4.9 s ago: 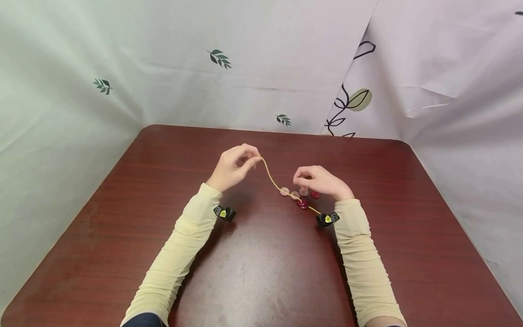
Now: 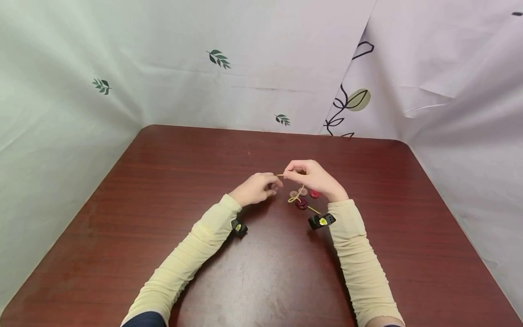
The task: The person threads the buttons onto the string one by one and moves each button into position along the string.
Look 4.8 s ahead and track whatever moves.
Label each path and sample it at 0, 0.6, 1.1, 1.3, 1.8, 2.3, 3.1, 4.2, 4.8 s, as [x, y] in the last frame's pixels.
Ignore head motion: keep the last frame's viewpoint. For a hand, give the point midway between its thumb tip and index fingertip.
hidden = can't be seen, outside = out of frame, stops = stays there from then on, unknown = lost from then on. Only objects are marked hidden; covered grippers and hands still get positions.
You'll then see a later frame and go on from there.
beige round button: [274, 187] [275, 182] [276, 178] [275, 175] [275, 172] stops
left hand: [275, 190] [278, 184] [278, 180] [278, 178] stops

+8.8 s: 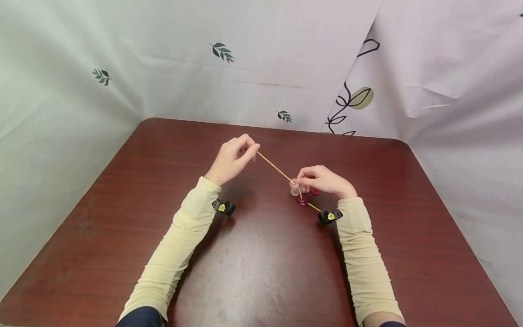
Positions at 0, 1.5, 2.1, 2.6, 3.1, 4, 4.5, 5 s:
yellow string: [282, 174] [282, 181] [278, 185] [274, 191] [291, 188] [307, 184] [310, 185] [312, 185]
beige round button: [294, 183] [300, 200] stops
left hand: [252, 150] [252, 151] [257, 154] [265, 162] [267, 164] [276, 170] [288, 200] [292, 206]
right hand: [295, 185] [304, 202] [295, 185] [269, 166] [274, 170] [292, 168] [296, 168] [297, 168]

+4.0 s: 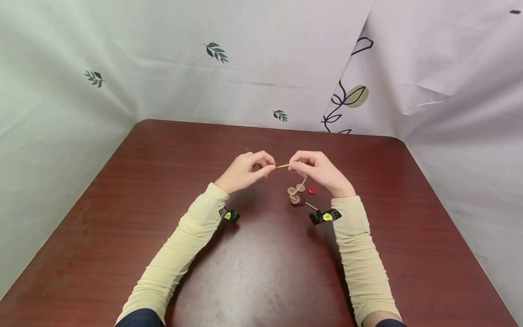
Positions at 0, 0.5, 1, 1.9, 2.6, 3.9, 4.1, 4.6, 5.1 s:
beige round button: [292, 191] [292, 191] [291, 191] [278, 195] [277, 193] [276, 180] [276, 176] stops
left hand: [271, 169] [285, 199] [289, 205] [277, 202] [277, 200] [275, 182] [274, 179] stops
right hand: [287, 167] [291, 167] [292, 167] [291, 172] [291, 172] [292, 173] [290, 174] [288, 177] [287, 179]

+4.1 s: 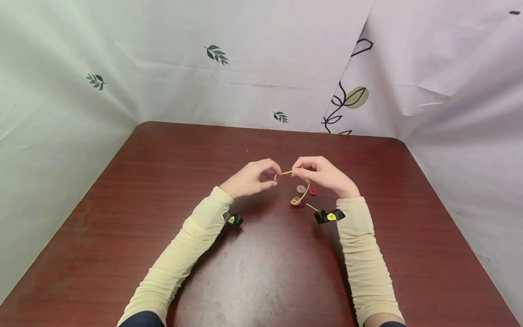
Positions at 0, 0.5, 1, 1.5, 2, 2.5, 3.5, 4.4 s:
yellow string: [308, 188] [306, 192] [306, 193] [305, 194] [303, 195] stops
right hand: [291, 175] [289, 178] [288, 180] [286, 180] [281, 182] [279, 183] [281, 179] [282, 176]

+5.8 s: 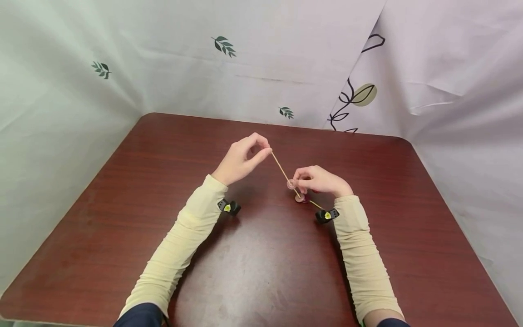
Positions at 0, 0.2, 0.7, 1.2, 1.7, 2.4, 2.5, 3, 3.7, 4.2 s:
yellow string: [284, 174] [283, 174] [285, 175] [286, 178] [285, 180] [277, 185] [277, 186] [303, 185] [313, 188] [319, 193]
beige round button: [291, 184] [292, 186] [297, 193] stops
left hand: [265, 150] [263, 148] [261, 147] [262, 149] [268, 151] [274, 158] [275, 159] [278, 163] [290, 174] [295, 196]
right hand: [294, 186] [294, 188] [299, 194] [302, 198] [299, 188] [284, 162] [283, 160] [285, 166] [297, 171] [309, 178]

